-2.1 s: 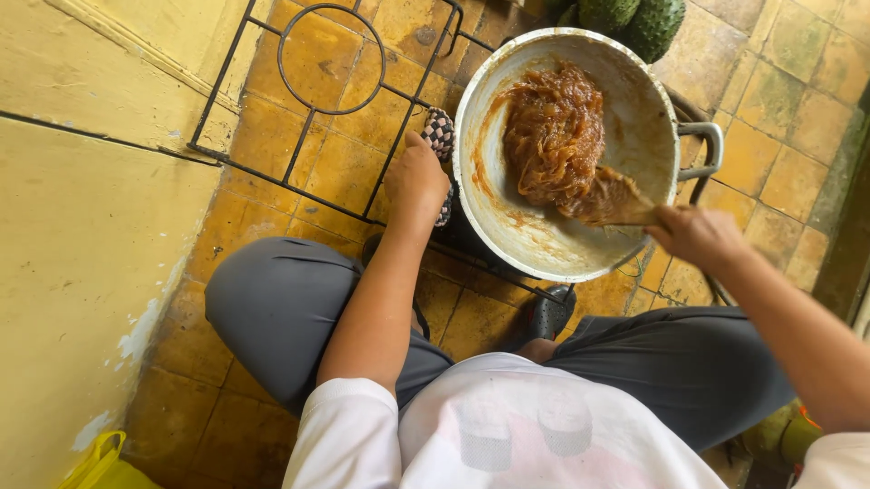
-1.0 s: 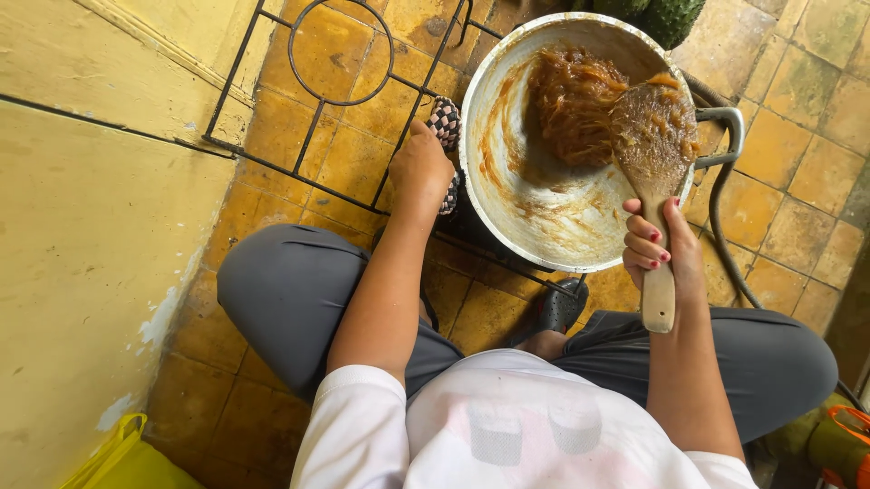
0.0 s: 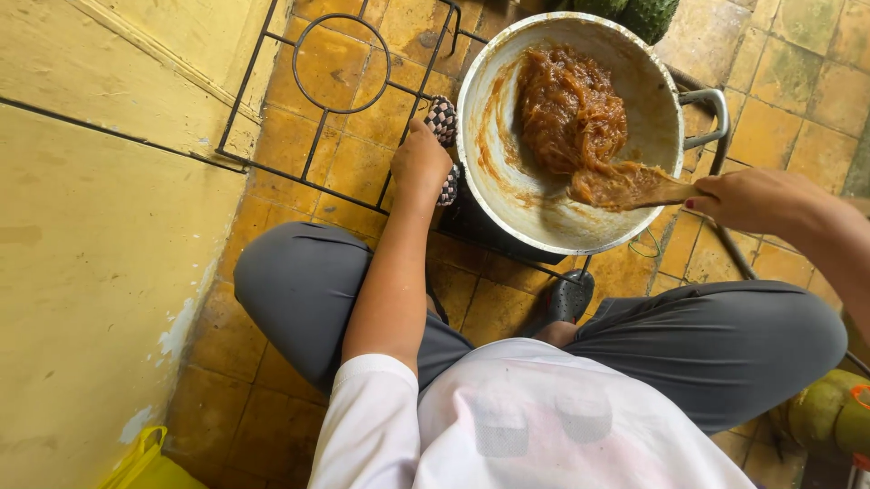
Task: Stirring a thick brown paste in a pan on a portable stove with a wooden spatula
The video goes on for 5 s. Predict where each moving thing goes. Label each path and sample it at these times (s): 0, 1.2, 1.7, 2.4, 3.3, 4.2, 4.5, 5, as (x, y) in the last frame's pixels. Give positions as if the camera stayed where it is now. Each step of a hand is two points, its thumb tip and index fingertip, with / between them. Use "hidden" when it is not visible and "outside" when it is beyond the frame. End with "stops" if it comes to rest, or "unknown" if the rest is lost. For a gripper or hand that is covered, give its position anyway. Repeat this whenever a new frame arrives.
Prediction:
wooden spatula: (666, 192) (580, 197) (549, 126) (619, 219) (625, 220) (646, 222) stops
metal pan with brown paste: (570, 133) (569, 129) (569, 130) (579, 128) (585, 127) (591, 136) (592, 130) (590, 117)
checkered pot holder: (442, 136) (445, 132) (443, 131) (477, 111) (510, 90) (533, 114) (539, 109) (544, 89)
left hand: (431, 147)/(422, 135) (438, 137)/(428, 140) (435, 138)/(425, 141) (471, 113)/(458, 110) (506, 90)/(497, 85) (525, 91)/(500, 71) (526, 86)/(500, 63) (529, 76)/(507, 58)
right hand: (686, 199)/(701, 208) (601, 218)/(614, 244) (552, 128)/(538, 153) (625, 227)/(642, 272) (631, 237)/(642, 242) (503, 271)/(507, 264) (507, 272)/(516, 253) (505, 271)/(509, 254)

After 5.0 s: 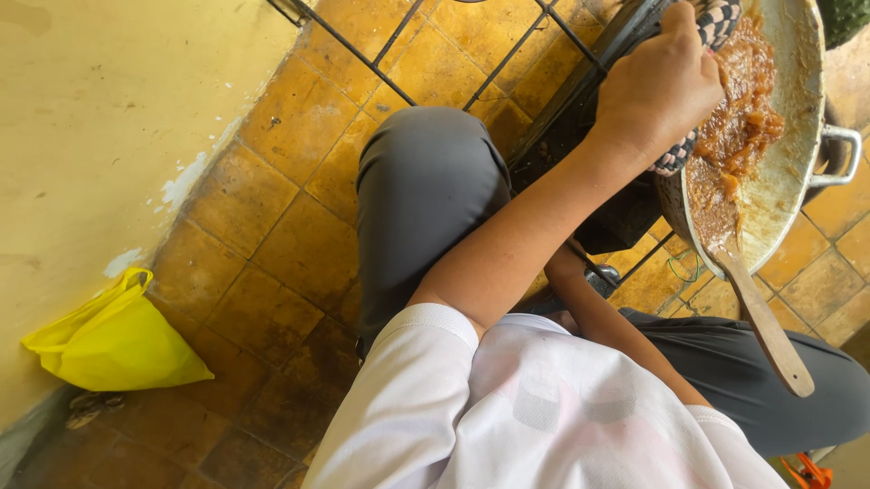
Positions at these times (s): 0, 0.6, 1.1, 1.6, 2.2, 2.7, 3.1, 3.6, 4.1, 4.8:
wooden spatula: (738, 272) (738, 272) (738, 272) (738, 272) (654, 243) (855, 265) (791, 199) (749, 129) (687, 190) (826, 206)
metal pan with brown paste: (744, 133) (739, 125) (732, 129) (727, 142) (690, 137) (679, 138) (684, 136) (684, 133) (687, 145) (681, 142)
checkered pot holder: (707, 75) (707, 62) (712, 61) (698, 73) (548, 77) (534, 85) (536, 79) (534, 78) (539, 89) (535, 86)
left hand: (702, 51)/(681, 12) (708, 52)/(689, 30) (706, 54)/(695, 48) (685, 78)/(680, 44) (547, 81)/(531, 70) (526, 102)/(510, 68) (520, 103)/(515, 77) (517, 96)/(513, 79) (528, 98)/(521, 80) (522, 109)/(511, 78)
right hand: (534, 245)/(544, 229) (590, 292)/(592, 277) (534, 262)/(533, 253) (570, 299)/(564, 292) (657, 300)/(675, 262) outside (781, 229)/(808, 209) (797, 166)/(782, 126) (700, 232)/(714, 206) outside/(862, 240)

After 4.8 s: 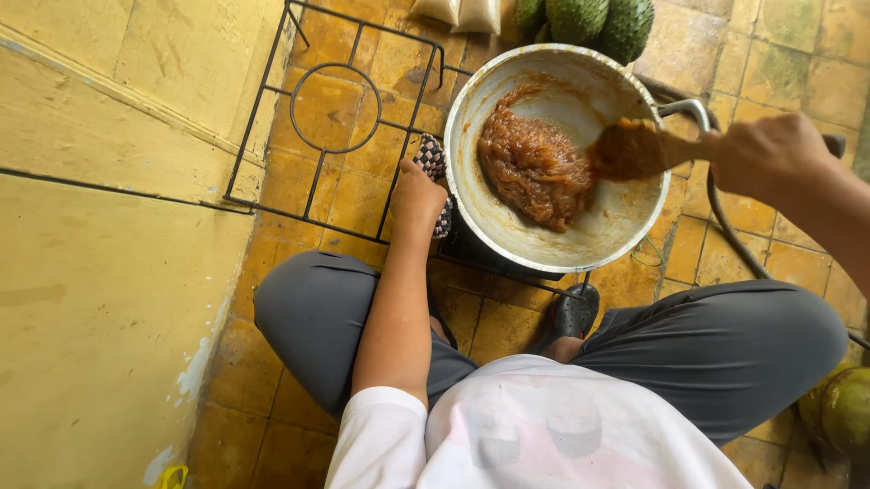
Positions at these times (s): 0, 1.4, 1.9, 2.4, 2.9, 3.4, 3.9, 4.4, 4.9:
wooden spatula: (687, 149) (614, 197) (692, 126) (641, 214) (681, 161) (544, 200) (594, 175) (659, 161) (614, 203)
right hand: (738, 156)/(731, 160) (629, 198)/(597, 207) (704, 161)/(654, 175) (680, 247)/(680, 229) (707, 172)/(733, 174) (549, 218)/(555, 222) (606, 174)/(579, 183) (658, 191)/(623, 211) (651, 235)/(656, 241)

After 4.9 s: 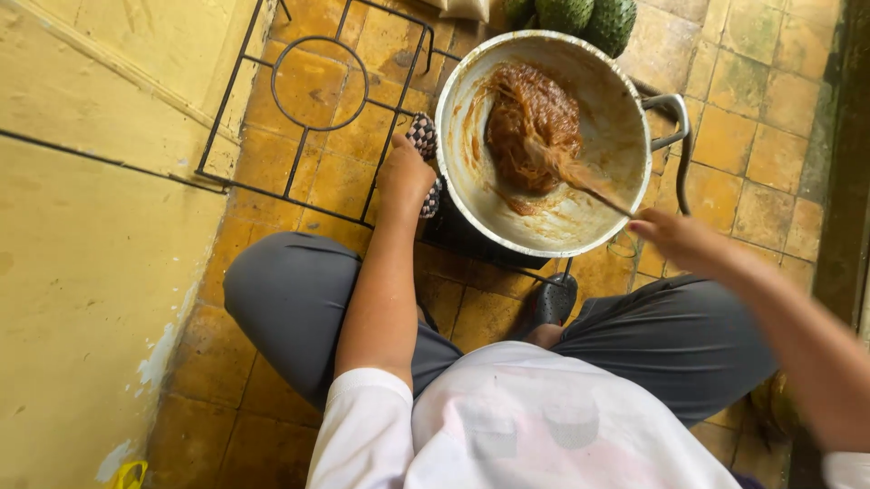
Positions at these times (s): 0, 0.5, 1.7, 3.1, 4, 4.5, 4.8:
wooden spatula: (595, 194) (599, 219) (618, 185) (608, 150) (680, 125) (608, 195) (533, 193)
right hand: (631, 225)/(634, 231) (630, 229)/(629, 230) (639, 211)/(624, 226) (649, 153)/(630, 148) (689, 135)/(719, 129) (611, 208)/(627, 206) (534, 203)/(542, 214)

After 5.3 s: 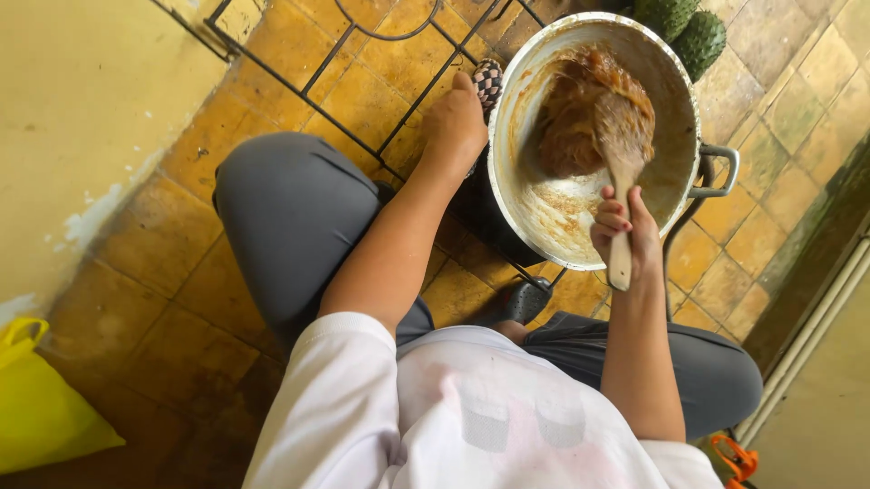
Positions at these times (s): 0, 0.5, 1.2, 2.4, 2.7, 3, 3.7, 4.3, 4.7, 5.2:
wooden spatula: (623, 183) (647, 260) (622, 231) (577, 204) (570, 234) stops
checkered pot holder: (487, 92) (491, 82) (489, 80) (484, 92) (479, 89) (477, 86) (475, 103) (475, 103) (459, 93) (452, 85)
left hand: (471, 108)/(468, 97) (478, 104)/(469, 89) (476, 107)/(467, 94) (470, 109)/(463, 91) (466, 105)/(456, 87) (480, 97)/(439, 51) (427, 73)/(384, 38) (472, 71)/(440, 41) (456, 109)/(451, 94) (445, 109)/(435, 79)
right hand: (635, 183)/(610, 192) (660, 262)/(619, 277) (662, 263)/(651, 254) (592, 260)/(593, 223) (615, 285)/(621, 260) (717, 295)/(719, 278) (724, 277)/(712, 258) (705, 270)/(693, 256) (679, 275)/(668, 260) (630, 278)/(632, 256)

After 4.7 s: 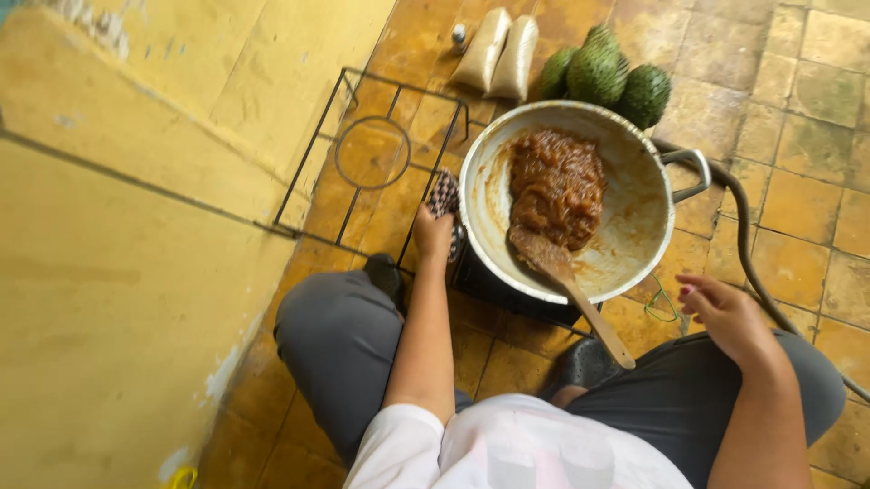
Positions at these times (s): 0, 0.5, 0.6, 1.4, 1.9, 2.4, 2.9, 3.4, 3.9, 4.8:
wooden spatula: (568, 285) (568, 285) (568, 285) (593, 262) (622, 282) (587, 245) (591, 238) (591, 241) (572, 261) (595, 276)
checkered pot holder: (444, 206) (440, 202) (439, 200) (447, 200) (452, 204) stops
left hand: (445, 218)/(440, 209) (439, 221)/(427, 203) (438, 222)/(432, 203) (446, 219)/(438, 198) (447, 220)/(434, 200) (454, 218)/(451, 197) stops
right hand: (690, 290)/(677, 279) (634, 307)/(631, 286) (604, 325)/(602, 295) (639, 305)/(630, 286) (682, 325)/(665, 304) (618, 267)/(615, 260) (627, 268)/(619, 259) (619, 272)/(616, 264) (599, 294)/(589, 283) (650, 297)/(615, 281)

